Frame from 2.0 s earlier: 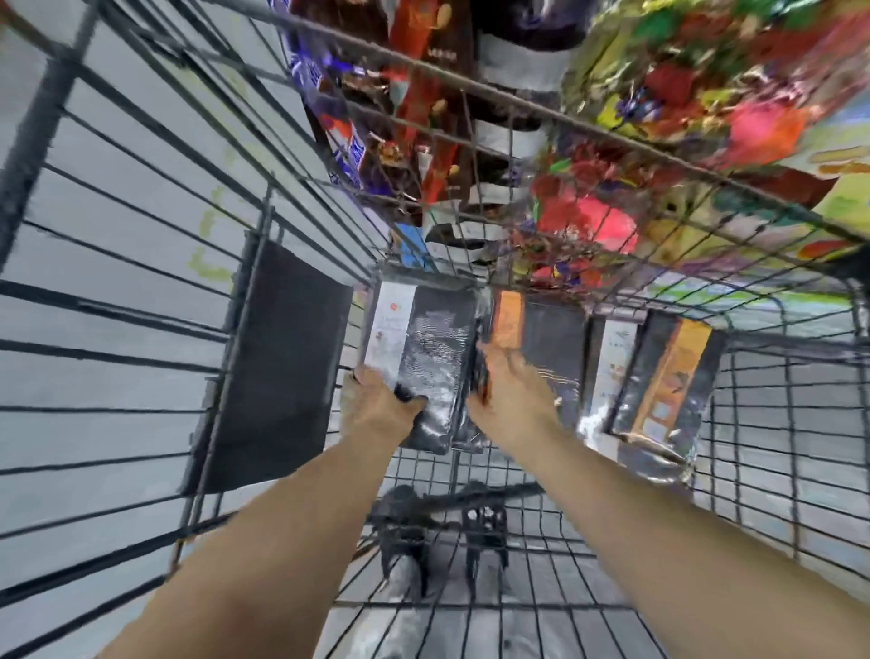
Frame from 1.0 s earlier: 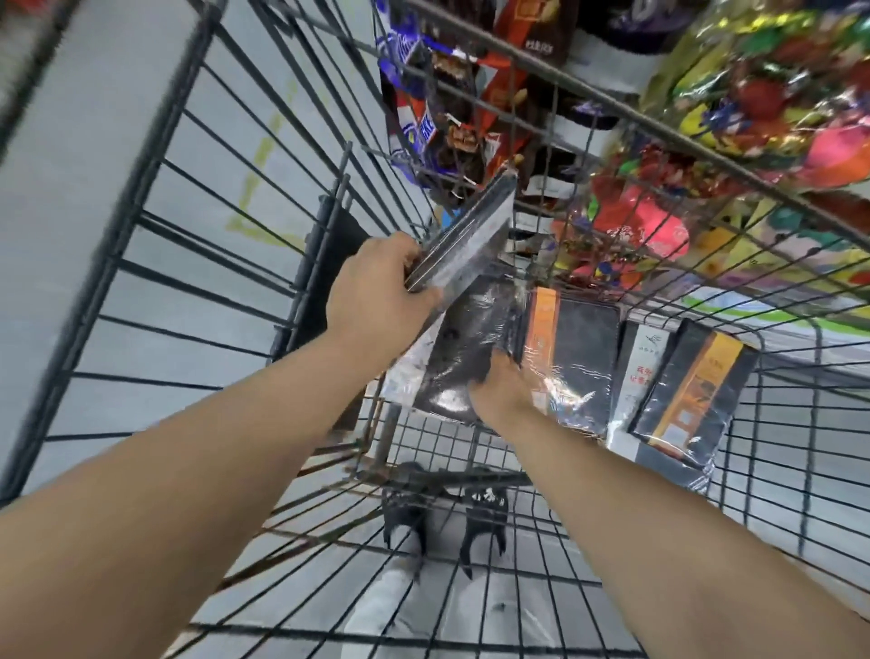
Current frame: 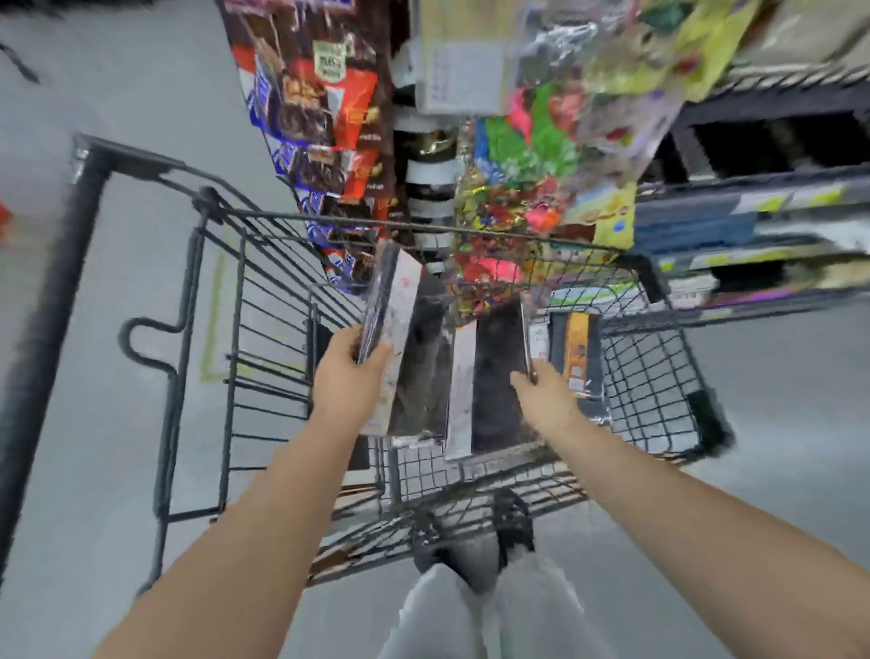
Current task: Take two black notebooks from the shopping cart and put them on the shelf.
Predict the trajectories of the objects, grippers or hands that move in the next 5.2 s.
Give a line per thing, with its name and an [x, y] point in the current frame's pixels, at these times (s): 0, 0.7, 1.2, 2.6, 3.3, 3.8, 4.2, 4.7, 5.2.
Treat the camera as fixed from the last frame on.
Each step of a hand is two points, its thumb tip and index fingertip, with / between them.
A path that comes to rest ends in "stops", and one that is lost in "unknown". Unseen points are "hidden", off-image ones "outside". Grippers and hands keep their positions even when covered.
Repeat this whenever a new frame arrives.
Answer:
black notebook with white band: [405, 347] [754, 337] [792, 289] [706, 279] [716, 268] [758, 206] [749, 178] [734, 171] [720, 159]
black notebook with white band: [489, 380] outside outside [790, 170] [769, 140] [769, 140] hidden hidden hidden
left hand: [386, 338]/[374, 334] [761, 311]/[711, 279] [794, 270]/[769, 279] [695, 269]/[688, 279] [699, 263]/[702, 273] [744, 199]/[737, 213] [675, 217]/[657, 185] [667, 243]/[660, 183] [674, 248]/[663, 185]
right hand: [516, 368]/[520, 366] outside outside [760, 217]/[756, 224] [758, 198]/[776, 211] [805, 229]/[786, 232] [797, 177]/[778, 187] [762, 192]/[749, 205] [744, 177]/[738, 198]

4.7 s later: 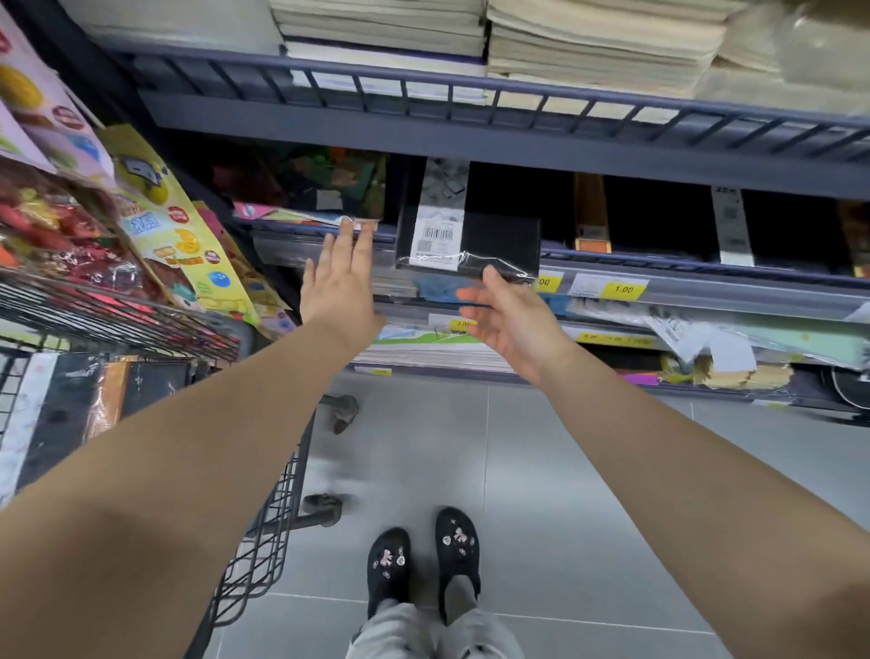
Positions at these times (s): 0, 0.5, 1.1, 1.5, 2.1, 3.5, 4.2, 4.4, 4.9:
black notebook with white band: [472, 224] [472, 200] [476, 189] stops
black notebook with white band: [49, 412] [49, 412] [49, 412] [49, 412] [49, 412] [61, 420] outside outside outside
black notebook with orange band: [136, 391] [136, 391] [136, 391] [136, 391] [136, 391] [158, 415] [162, 416] [174, 415] [174, 437]
left hand: [371, 309]/[359, 218] [381, 320]/[361, 222] [249, 427]/[228, 345] outside outside [45, 474]/[1, 449] outside outside outside
right hand: [483, 270]/[468, 285] [481, 238]/[472, 268] [342, 407]/[351, 328] [160, 607]/[142, 496] outside [89, 463]/[98, 419] [86, 468]/[85, 427] [100, 471]/[106, 427] [53, 478]/[90, 430]

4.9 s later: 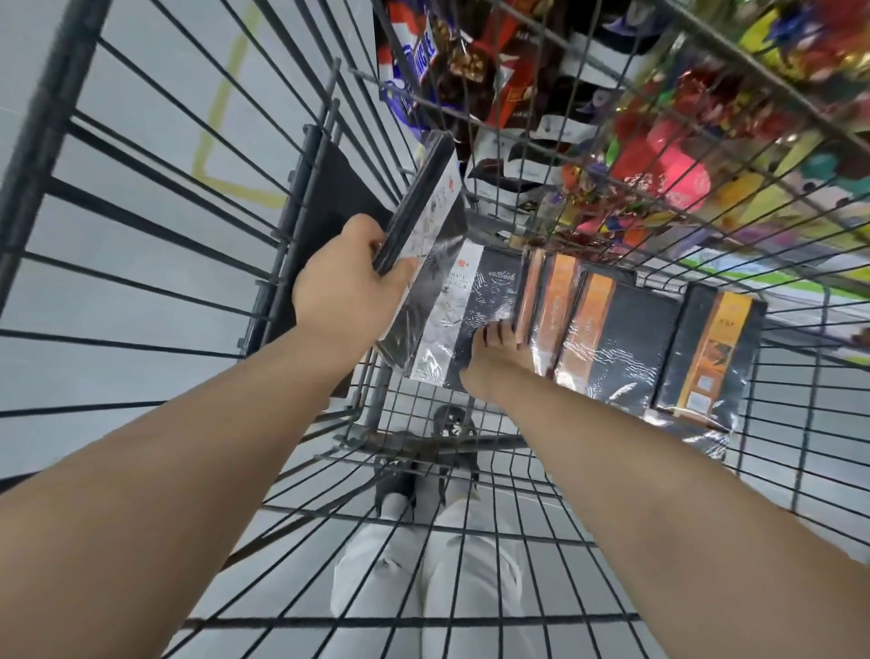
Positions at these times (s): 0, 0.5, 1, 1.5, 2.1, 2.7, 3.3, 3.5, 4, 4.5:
black notebook with white band: [427, 245] [428, 235] [426, 248] [517, 307] outside outside outside outside outside outside
black notebook with white band: [468, 312] [452, 321] [452, 322] [659, 442] outside outside outside outside outside outside
left hand: [411, 247]/[375, 241] [413, 244]/[380, 237] [414, 248]/[380, 237] [523, 286]/[437, 240] outside outside outside outside outside outside
right hand: [469, 366]/[484, 321] [459, 376]/[484, 362] [444, 369]/[473, 376] [638, 398]/[678, 396] outside outside outside outside outside outside

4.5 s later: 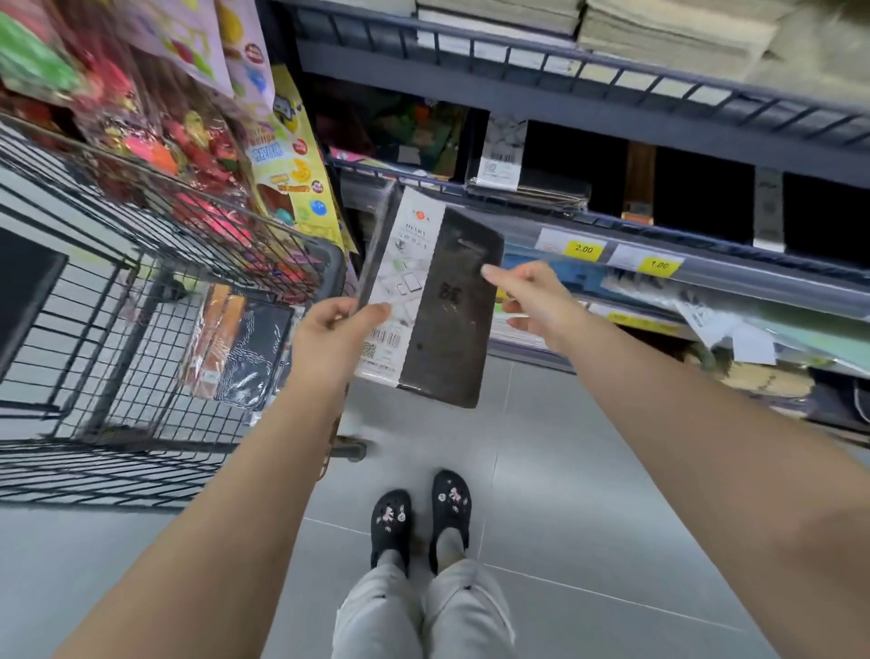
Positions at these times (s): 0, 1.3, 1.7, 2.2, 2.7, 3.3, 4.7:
black notebook with white band: [430, 295] [534, 177] [534, 158] stops
left hand: [392, 306]/[368, 316] [432, 225]/[431, 164] [433, 230]/[434, 165] [343, 286]/[339, 207] [69, 399]/[16, 315] outside [221, 369]/[209, 365]
right hand: [479, 265]/[501, 282] [521, 210]/[511, 226] [522, 172]/[531, 206] [417, 288]/[434, 221] [257, 363]/[224, 274] [114, 435]/[115, 357] [232, 367]/[269, 353]

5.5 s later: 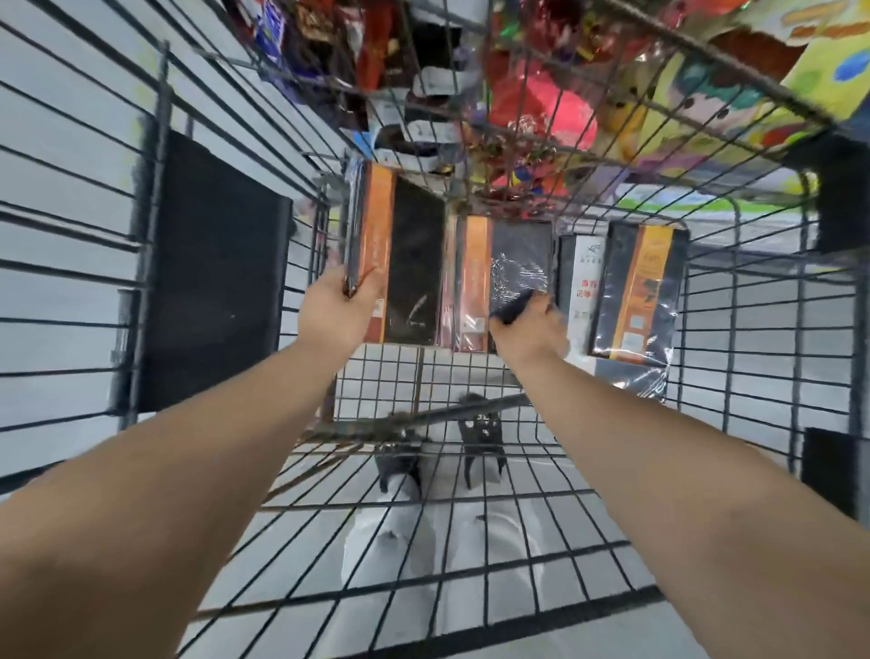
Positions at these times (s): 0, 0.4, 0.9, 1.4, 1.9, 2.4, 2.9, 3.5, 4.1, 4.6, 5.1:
black notebook with orange band: [396, 255] [383, 251] [398, 237] outside outside outside outside outside outside outside outside
black notebook with orange band: [506, 283] [484, 277] [509, 350] outside hidden outside outside outside outside outside hidden
left hand: [377, 267]/[372, 286] [361, 260]/[356, 285] [357, 240]/[313, 302] outside/[818, 189] outside outside outside outside outside outside outside
right hand: [491, 316]/[533, 304] [453, 329]/[518, 308] [518, 323]/[537, 327] outside outside outside outside outside outside outside outside

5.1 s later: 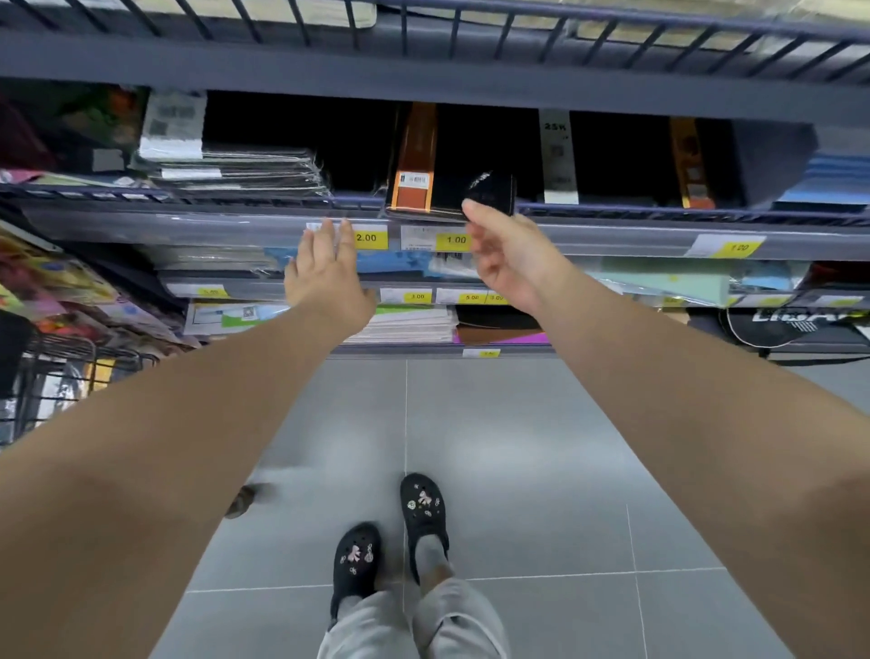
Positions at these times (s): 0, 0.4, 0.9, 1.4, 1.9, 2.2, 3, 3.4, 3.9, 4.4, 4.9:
black notebook with orange band: [455, 166] [452, 146] [450, 153] [450, 153] [450, 153] hidden hidden hidden hidden hidden hidden
left hand: [370, 286]/[341, 216] [376, 286]/[339, 213] [311, 319]/[286, 239] outside outside outside outside outside outside outside outside
right hand: [462, 208]/[473, 221] [473, 182]/[472, 199] [367, 268]/[389, 251] [100, 433]/[40, 308] outside outside outside outside outside outside outside/[4, 479]

